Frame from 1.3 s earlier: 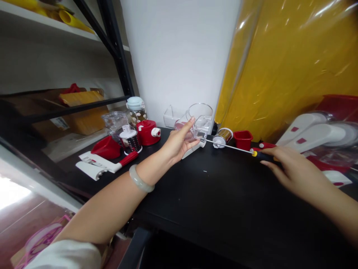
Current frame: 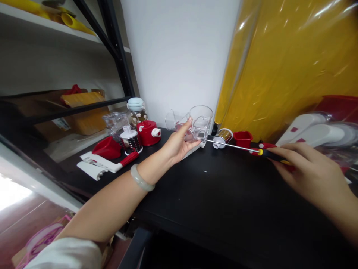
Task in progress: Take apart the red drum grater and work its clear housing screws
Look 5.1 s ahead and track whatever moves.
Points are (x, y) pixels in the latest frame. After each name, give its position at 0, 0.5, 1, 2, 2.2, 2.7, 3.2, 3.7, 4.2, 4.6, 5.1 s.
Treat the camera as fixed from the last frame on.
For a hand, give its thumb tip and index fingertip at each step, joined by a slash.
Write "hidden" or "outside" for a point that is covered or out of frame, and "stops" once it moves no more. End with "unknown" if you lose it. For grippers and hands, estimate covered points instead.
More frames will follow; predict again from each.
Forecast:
clear plastic grater housing: (192, 124) (189, 122) (193, 123) (194, 123) (192, 122) (192, 122) (195, 123) (194, 123) (207, 125) (209, 127) (211, 130)
black and yellow screwdriver: (251, 150) (245, 151) (247, 155) (250, 153) (248, 151) (249, 149) (252, 150) (252, 151) (249, 158) (248, 159) (247, 163)
left hand: (194, 117)/(195, 122) (191, 115)/(194, 121) (194, 116)/(195, 123) (194, 116)/(196, 124) (193, 116)/(195, 121) (192, 115)/(195, 120) (195, 116)/(197, 123) (198, 119)/(195, 124) (207, 145)/(196, 122) (207, 150)/(200, 123) (207, 149)/(198, 121)
right hand: (271, 159)/(268, 149) (264, 162)/(259, 149) (259, 166)/(258, 152) (266, 162)/(272, 159) (265, 162)/(265, 153) (268, 159)/(268, 148) (271, 159)/(264, 148) (272, 159)/(263, 150) (269, 164)/(257, 155) (269, 163)/(258, 156) (267, 166)/(259, 164)

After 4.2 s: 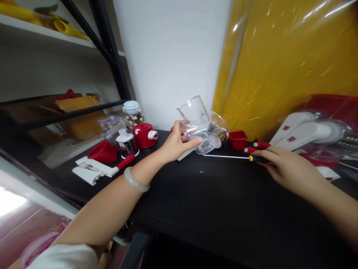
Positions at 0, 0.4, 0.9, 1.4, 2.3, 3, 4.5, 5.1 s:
clear plastic grater housing: (201, 127) (204, 128) (205, 131) (195, 118) (185, 123) (186, 126) stops
black and yellow screwdriver: (244, 158) (243, 158) (243, 162) (241, 160) (244, 153) (248, 151) (252, 147) (251, 147)
left hand: (202, 146)/(191, 124) (202, 152)/(195, 125) (202, 150)/(193, 123) (199, 131)/(186, 124) (184, 115)/(187, 119) (185, 117)/(189, 122) stops
right hand: (263, 162)/(252, 154) (263, 161)/(252, 155) (261, 165)/(254, 162) (259, 163)/(253, 161) (259, 160)/(253, 154) (262, 159)/(258, 155) (270, 152)/(266, 145) (271, 151)/(265, 143)

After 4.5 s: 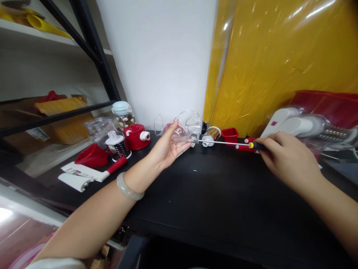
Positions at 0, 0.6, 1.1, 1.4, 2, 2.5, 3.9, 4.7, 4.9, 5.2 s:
left hand: (179, 118)/(183, 125) (176, 118)/(183, 123) (179, 121)/(184, 124) (179, 120)/(183, 124) (180, 120)/(184, 124) (174, 117)/(177, 118) (177, 119)/(181, 121) stops
right hand: (259, 148)/(256, 142) (260, 147)/(254, 139) (254, 153)/(263, 149) (255, 150)/(252, 140) (262, 151)/(256, 146) (257, 152)/(248, 140) (256, 154)/(250, 144) (260, 149)/(260, 141) (256, 153)/(262, 144) (258, 151)/(255, 141)

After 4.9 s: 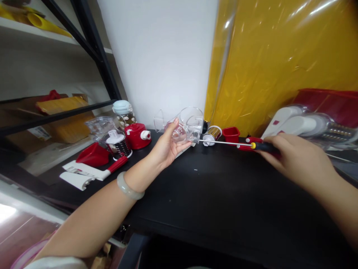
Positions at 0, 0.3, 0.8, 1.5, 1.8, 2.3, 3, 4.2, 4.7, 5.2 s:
right hand: (258, 152)/(263, 143) (259, 150)/(257, 140) (258, 153)/(257, 148) (256, 153)/(255, 144) (258, 153)/(254, 141) (256, 155)/(260, 152) (255, 154)/(259, 151) (254, 155)/(258, 150) stops

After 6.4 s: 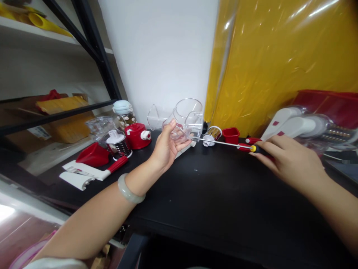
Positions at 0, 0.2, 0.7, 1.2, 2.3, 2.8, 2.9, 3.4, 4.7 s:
black and yellow screwdriver: (244, 147) (244, 147) (244, 148) (245, 148) (244, 147) (243, 150) (242, 149) (239, 153) (234, 154)
left hand: (175, 119)/(182, 124) (175, 119)/(181, 124) (175, 118)/(181, 122) (175, 116)/(183, 122) (179, 120)/(183, 122) (181, 120)/(185, 125) (180, 120)/(184, 125) (183, 122)/(185, 127) (183, 122)/(183, 127)
right hand: (254, 155)/(256, 145) (254, 154)/(256, 144) (254, 154)/(258, 145) (258, 151)/(262, 148) (258, 151)/(256, 141) (254, 156)/(262, 153) (253, 157)/(256, 151) (254, 159)/(252, 152) (247, 161)/(243, 157)

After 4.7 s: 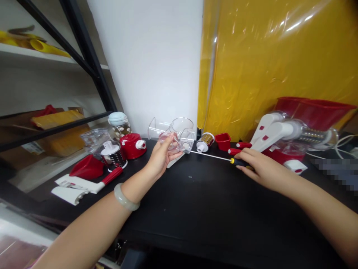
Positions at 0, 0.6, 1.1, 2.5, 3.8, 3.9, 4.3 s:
right hand: (238, 166)/(234, 162) (245, 161)/(246, 159) (241, 160)/(233, 150) (241, 160)/(236, 154) (241, 161)/(234, 155) (243, 161)/(236, 157) (238, 163)/(238, 156)

